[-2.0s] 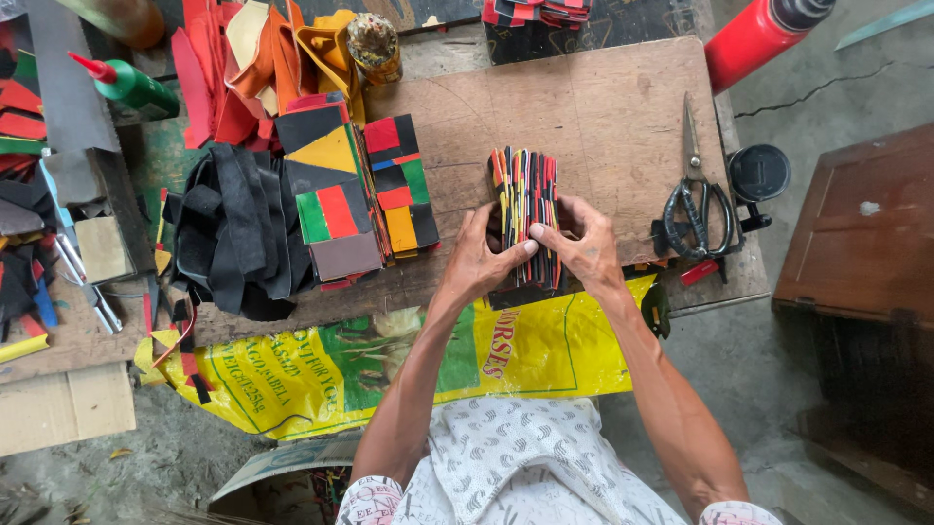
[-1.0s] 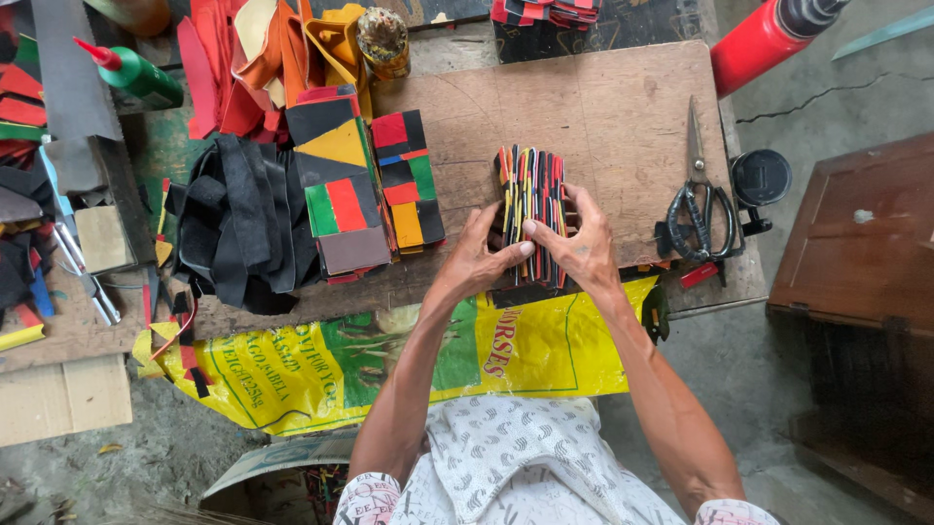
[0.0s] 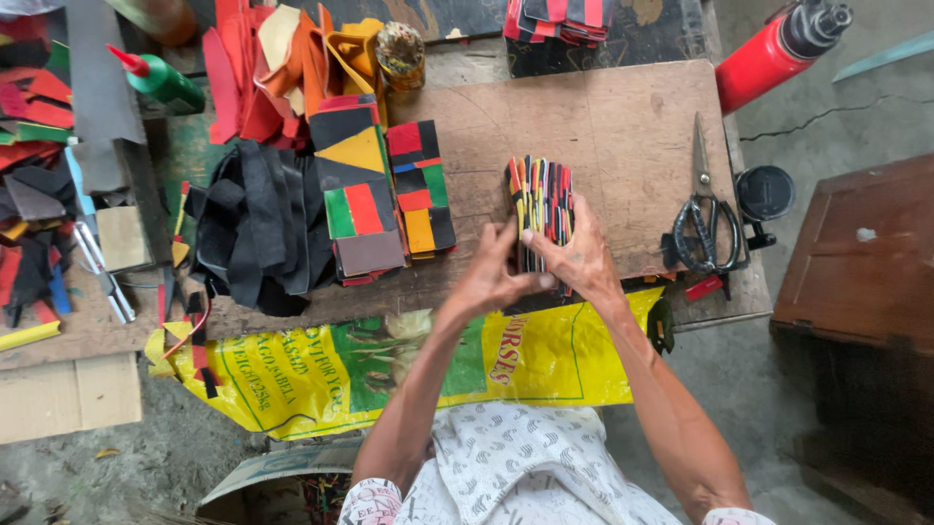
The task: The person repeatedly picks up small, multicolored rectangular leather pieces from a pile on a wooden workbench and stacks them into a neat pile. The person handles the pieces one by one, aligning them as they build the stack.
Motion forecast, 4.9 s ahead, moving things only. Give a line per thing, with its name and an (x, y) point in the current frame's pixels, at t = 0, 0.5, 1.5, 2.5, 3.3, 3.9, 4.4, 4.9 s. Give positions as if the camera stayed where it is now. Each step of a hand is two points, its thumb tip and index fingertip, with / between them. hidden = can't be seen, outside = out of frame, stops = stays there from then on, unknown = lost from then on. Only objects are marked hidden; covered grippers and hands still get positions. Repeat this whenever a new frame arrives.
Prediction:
patchwork leather stack with yellow triangle: (541, 216) (621, 158) (634, 172) stops
patchwork leather stack with yellow rectangle: (419, 188) (419, 188) (428, 177) (524, 247) (516, 219) stops
left hand: (552, 288)/(524, 217) (569, 269)/(551, 206) (447, 261)/(436, 247) (539, 298)/(526, 235) (523, 246)/(500, 217) (520, 245)/(501, 216) stops
right hand: (524, 233)/(551, 196) (621, 183)/(653, 137) (427, 168)/(408, 128) (551, 241)/(505, 177) (545, 223)/(546, 197) (534, 232)/(542, 214) stops

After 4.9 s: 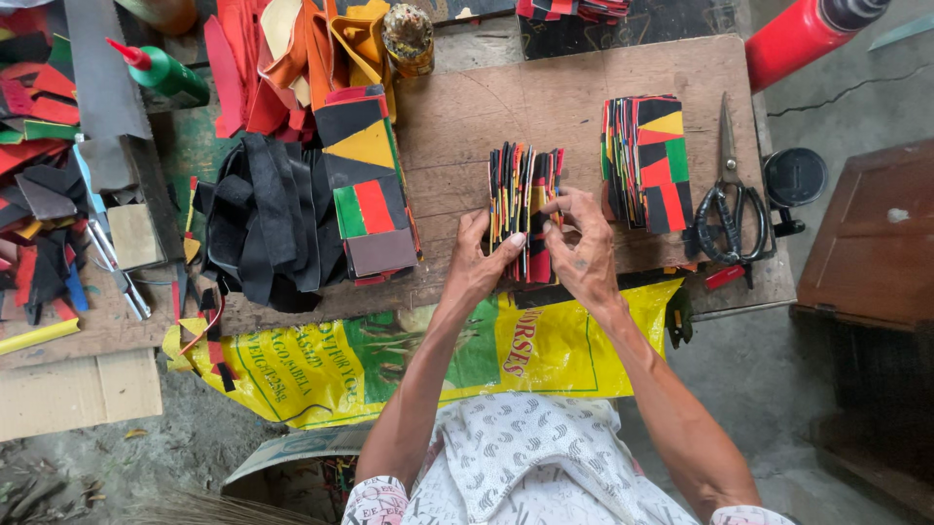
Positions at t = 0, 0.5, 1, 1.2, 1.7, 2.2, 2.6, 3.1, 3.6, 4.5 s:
patchwork leather stack with yellow rectangle: (525, 211) (525, 210) (528, 209) (527, 209) (529, 209) (530, 209) (530, 209) (533, 208) (566, 213) (530, 210)
left hand: (522, 240)/(510, 214) (521, 237)/(511, 213) (521, 238)/(513, 208) (520, 238)/(513, 209) (512, 231)/(513, 212) (508, 230)/(512, 210) (510, 230)/(512, 208) (539, 256)/(519, 201) (530, 258)/(539, 199) (527, 249)/(509, 217)
right hand: (546, 223)/(547, 208) (541, 223)/(544, 203) (522, 224)/(538, 206) (528, 224)/(538, 207) (522, 223)/(536, 213) (529, 219)/(532, 209) (519, 221)/(531, 210) (544, 225)/(550, 191) (578, 237)/(600, 165) (560, 220)/(571, 168)

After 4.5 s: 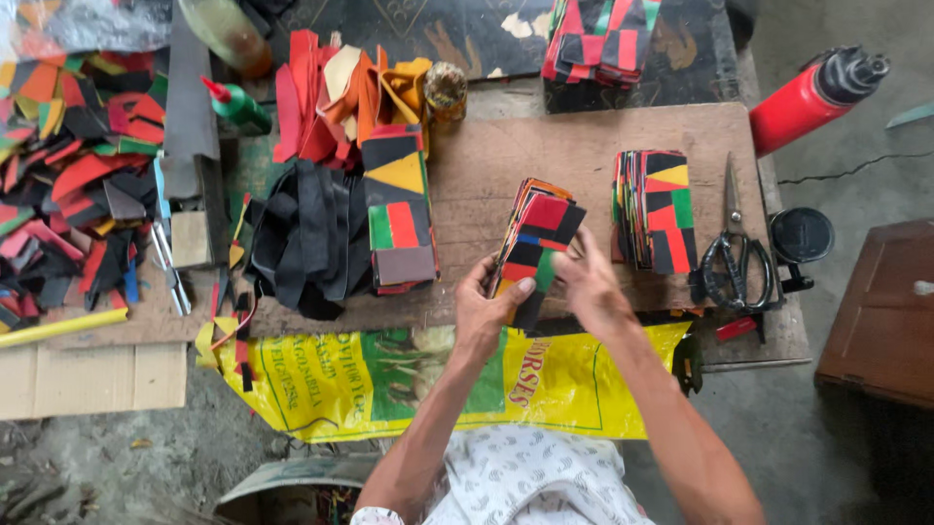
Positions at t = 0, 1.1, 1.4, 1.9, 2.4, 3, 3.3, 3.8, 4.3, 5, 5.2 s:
patchwork leather stack with yellow triangle: (654, 211) (654, 211) (637, 216) (635, 206) (529, 228) (449, 206) (443, 210) (444, 217) stops
patchwork leather stack with yellow rectangle: (536, 251) (453, 224) (453, 224) (453, 224) (453, 224) hidden hidden hidden hidden hidden hidden
patchwork leather stack with brown tip: (625, 45) (625, 45) (625, 45) (625, 45) (625, 45) (625, 45) (625, 45) (625, 45) (625, 45) (625, 45) outside
left hand: (529, 280)/(516, 254) (490, 327)/(488, 304) (550, 324)/(549, 301) (542, 333)/(538, 308) (496, 343)/(496, 317) (334, 248)/(302, 210) (378, 246)/(338, 208) (369, 249)/(341, 208) (351, 251)/(332, 216) (594, 208)/(590, 178) (586, 39)/(562, 26)
right hand: (558, 255)/(571, 213) (680, 191)/(676, 185) (629, 214)/(633, 207) (613, 236)/(671, 176) (526, 210)/(524, 195) (443, 200)/(451, 178) (436, 208)/(446, 180) (437, 218)/(444, 198) (446, 188)/(471, 157) (661, 100)/(661, 89) (646, 66)/(655, 71)

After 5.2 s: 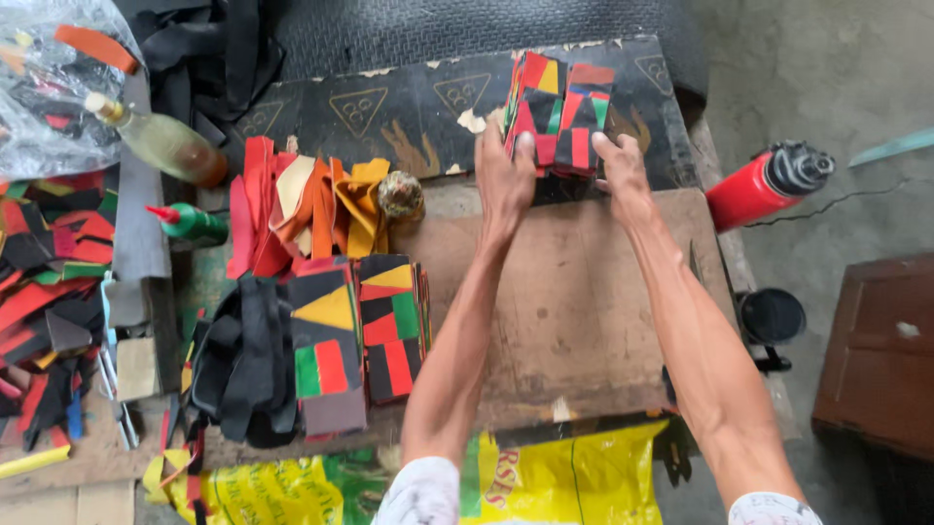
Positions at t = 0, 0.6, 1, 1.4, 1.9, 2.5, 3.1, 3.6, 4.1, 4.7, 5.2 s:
patchwork leather stack with red and yellow tip: (534, 111) (530, 121) (533, 119) (539, 124) (525, 205) (522, 252) (530, 249) (539, 261) (572, 252) (553, 282) (540, 281)
patchwork leather stack with brown tip: (584, 117) (578, 124) (583, 120) (590, 124) (629, 248) (636, 285) (583, 313) (583, 321) (597, 317) (565, 345) (554, 351)
left hand: (523, 134)/(499, 119) (543, 128)/(506, 121) (552, 130)/(506, 126) (556, 129)/(517, 116) (520, 266)/(492, 204) (535, 294)/(487, 249) (543, 319)/(511, 268) (555, 312)/(520, 248) (587, 350)/(557, 247) (561, 378)/(522, 294) (552, 384)/(482, 301)
right hand: (597, 139)/(612, 136) (569, 123)/(572, 116) (562, 127)/(565, 116) (571, 117)/(574, 102) (612, 262)/(655, 197) (646, 284)/(625, 269) (597, 314)/(590, 296) (593, 325)/(589, 299) (588, 342)/(652, 269) (586, 368)/(570, 269) (584, 383)/(562, 286)

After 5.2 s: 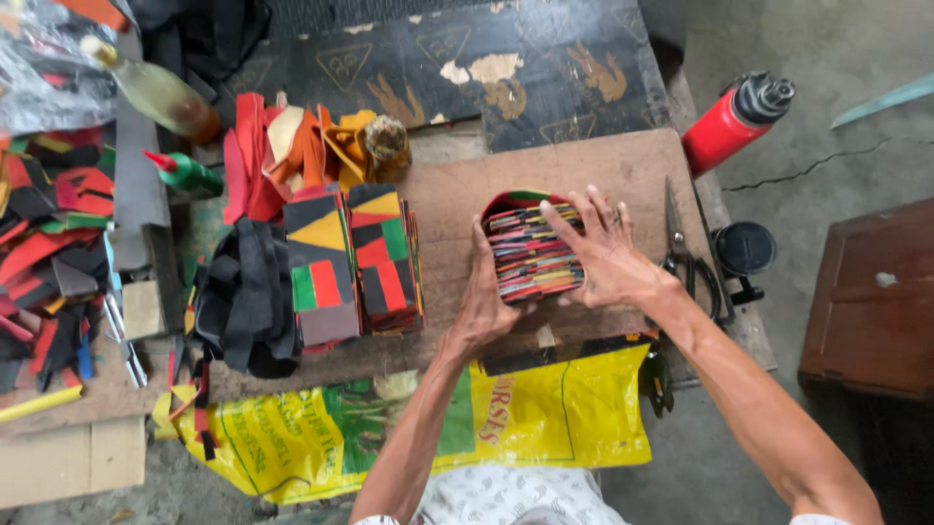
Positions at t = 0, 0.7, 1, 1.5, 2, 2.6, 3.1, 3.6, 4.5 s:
patchwork leather stack with red and yellow tip: (528, 227) (551, 230) (551, 230) (550, 225) (546, 233) (524, 238) (528, 185) (285, 73) (320, 96)
patchwork leather stack with brown tip: (537, 273) (556, 275) (555, 275) (555, 270) (549, 276) (534, 277) (540, 220) outside (303, 27)
left hand: (536, 303)/(467, 220) (538, 305)/(479, 208) (540, 305)/(488, 208) (537, 298)/(492, 204) (529, 308)/(499, 218) (544, 292)/(549, 210) (541, 238)/(524, 160) outside (302, 18)/(290, 47)
right hand: (566, 304)/(542, 206) (600, 212)/(592, 197) (585, 215)/(573, 196) (568, 224)/(570, 199) (577, 302)/(571, 204) (571, 289)/(568, 209) (578, 225)/(612, 136) (497, 252)/(512, 213) (496, 249)/(505, 212)

